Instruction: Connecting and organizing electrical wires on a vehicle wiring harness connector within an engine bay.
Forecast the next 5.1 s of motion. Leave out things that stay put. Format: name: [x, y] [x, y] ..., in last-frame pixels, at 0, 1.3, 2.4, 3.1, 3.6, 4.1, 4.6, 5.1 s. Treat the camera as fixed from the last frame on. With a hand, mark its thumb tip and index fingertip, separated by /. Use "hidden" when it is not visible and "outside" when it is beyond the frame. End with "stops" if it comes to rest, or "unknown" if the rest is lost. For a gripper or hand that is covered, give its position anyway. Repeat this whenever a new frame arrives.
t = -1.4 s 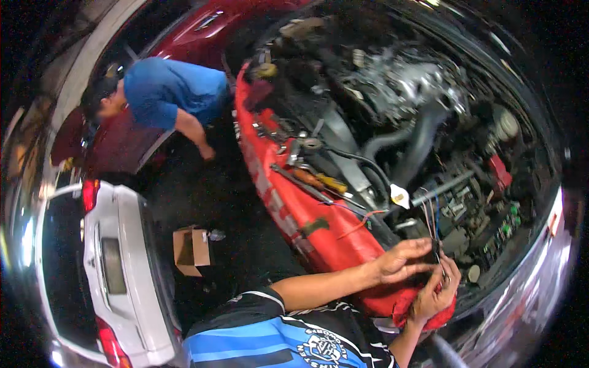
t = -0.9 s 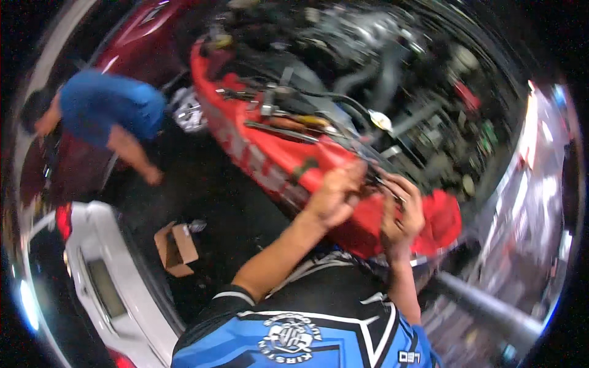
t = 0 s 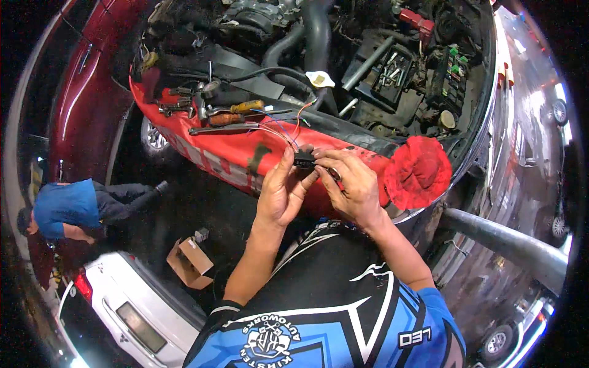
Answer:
black wiring connector with colored wires: [305, 160] [375, 133] [378, 133] [378, 133] [377, 133] [376, 133] stops
metal pick with ring handle: [333, 174] [406, 135] [406, 131] [402, 137] stops
left hand: [280, 147]/[306, 145] [362, 114]/[381, 125] [364, 115]/[382, 125] [366, 116]/[382, 125] [363, 115]/[382, 126] [361, 115]/[380, 126] stops
right hand: [323, 167]/[323, 159] [398, 129]/[398, 127] stops

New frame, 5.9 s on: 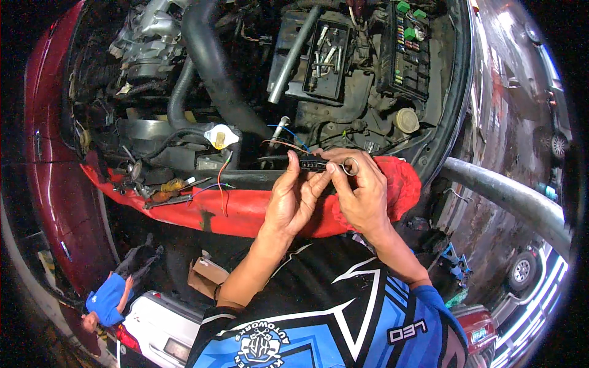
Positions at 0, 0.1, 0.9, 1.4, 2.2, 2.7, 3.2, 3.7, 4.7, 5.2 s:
black wiring connector with colored wires: [312, 164] [312, 164] [311, 164] [314, 165] [317, 164] [316, 163] [317, 165] [295, 207] [291, 226] [274, 233]
metal pick with ring handle: [347, 167] [347, 166] [345, 170] [348, 168] [346, 165] [337, 174] [340, 180] [331, 220] [326, 241] [321, 258]
left hand: [288, 150]/[316, 149] [288, 151]/[315, 150] [287, 152]/[318, 152] [288, 152]/[318, 151] [295, 152]/[321, 151] [298, 151]/[322, 149] [297, 152]/[324, 150] [269, 201]/[297, 190] [266, 218]/[293, 207] [258, 230]/[283, 213]
right hand: [333, 162]/[333, 158] [333, 162]/[333, 157] [331, 166]/[333, 161] [334, 164]/[334, 161] [337, 163]/[336, 157] [335, 169]/[333, 163] [334, 171]/[333, 165] [316, 214]/[315, 209] [311, 238]/[308, 233] [317, 261]/[321, 253]

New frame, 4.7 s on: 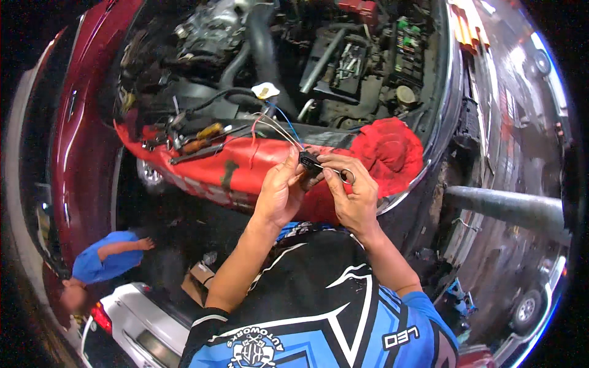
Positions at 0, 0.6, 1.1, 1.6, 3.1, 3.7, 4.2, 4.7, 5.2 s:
black wiring connector with colored wires: [310, 163] [293, 173] [308, 246] [317, 301] [371, 162] [319, 147] [318, 134] [321, 131] [316, 132]
metal pick with ring handle: [341, 174] [335, 189] [339, 253] [342, 303] [433, 140] [358, 122] [362, 108] [365, 117] [368, 128]
left hand: [290, 146]/[314, 149] [281, 159]/[304, 158] [284, 239]/[302, 224] [316, 306]/[308, 293] [352, 168]/[363, 148] [309, 154]/[306, 135] [310, 139]/[303, 134] [321, 129]/[309, 128] [301, 135]/[316, 121]
right hand: [328, 169]/[325, 163] [331, 192]/[336, 181] [325, 255]/[322, 246] [329, 299]/[322, 286] [419, 138]/[405, 128] [347, 129]/[338, 125] [347, 111]/[339, 110] [364, 158]/[352, 158] [356, 132]/[349, 126]

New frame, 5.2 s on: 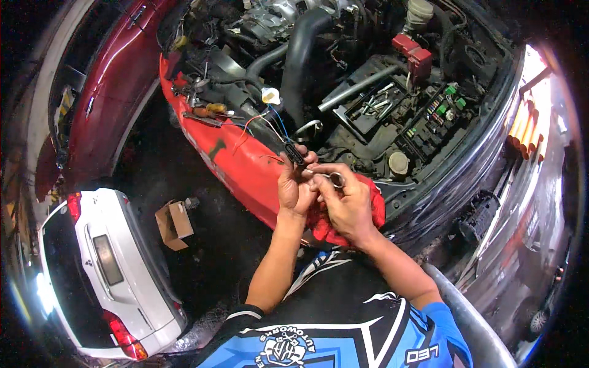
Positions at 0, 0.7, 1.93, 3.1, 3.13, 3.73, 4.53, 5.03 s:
black wiring connector with colored wires: [294, 155] [302, 151] [296, 156] [321, 146] [321, 146] [323, 148] [299, 156] [298, 156]
metal pick with ring handle: [332, 178] [335, 149] [328, 155] hidden hidden hidden [334, 153] [342, 157]
left hand: [279, 152]/[299, 146] [288, 147]/[306, 140] [290, 157]/[301, 146] [306, 151]/[307, 148] [307, 151]/[308, 148] [309, 150]/[309, 148] [281, 150]/[305, 139] [279, 150]/[303, 141]
right hand: [317, 177]/[315, 168] [321, 145]/[319, 141] [317, 149]/[315, 143] [331, 155]/[326, 141] [332, 157]/[326, 141] [335, 159]/[328, 142] [338, 154]/[329, 144] [336, 151]/[326, 145]

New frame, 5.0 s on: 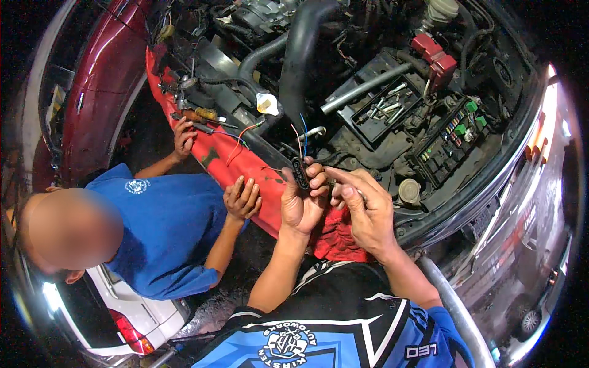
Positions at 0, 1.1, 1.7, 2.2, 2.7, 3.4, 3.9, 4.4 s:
metal pick with ring handle: [350, 188] [345, 183] [339, 182] [329, 186] [325, 186] [325, 189] [320, 196] [326, 194]
right hand: [344, 183]/[332, 170] [341, 182]/[335, 172] [334, 183]/[330, 173] [321, 182]/[321, 173] [321, 184]/[322, 176] [322, 184]/[321, 176] [320, 190]/[320, 179] [322, 190]/[323, 180]

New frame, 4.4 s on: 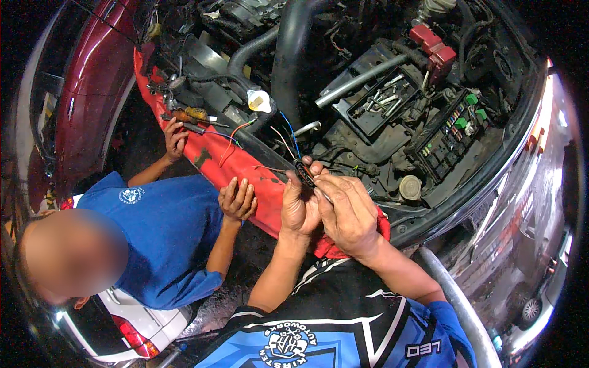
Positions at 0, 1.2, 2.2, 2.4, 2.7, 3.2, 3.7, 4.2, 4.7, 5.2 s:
metal pick with ring handle: [325, 195] [322, 193] [312, 198] [315, 195] [325, 198] [326, 195] [324, 196] [316, 200] [313, 194] [322, 199]
left hand: [284, 170]/[306, 157] [273, 173]/[297, 160] [280, 170]/[302, 159] [284, 171]/[305, 159] [284, 172]/[305, 159] [281, 174]/[300, 160] [280, 175]/[300, 160] [282, 173]/[303, 160] [284, 171]/[304, 159] [288, 168]/[308, 157]

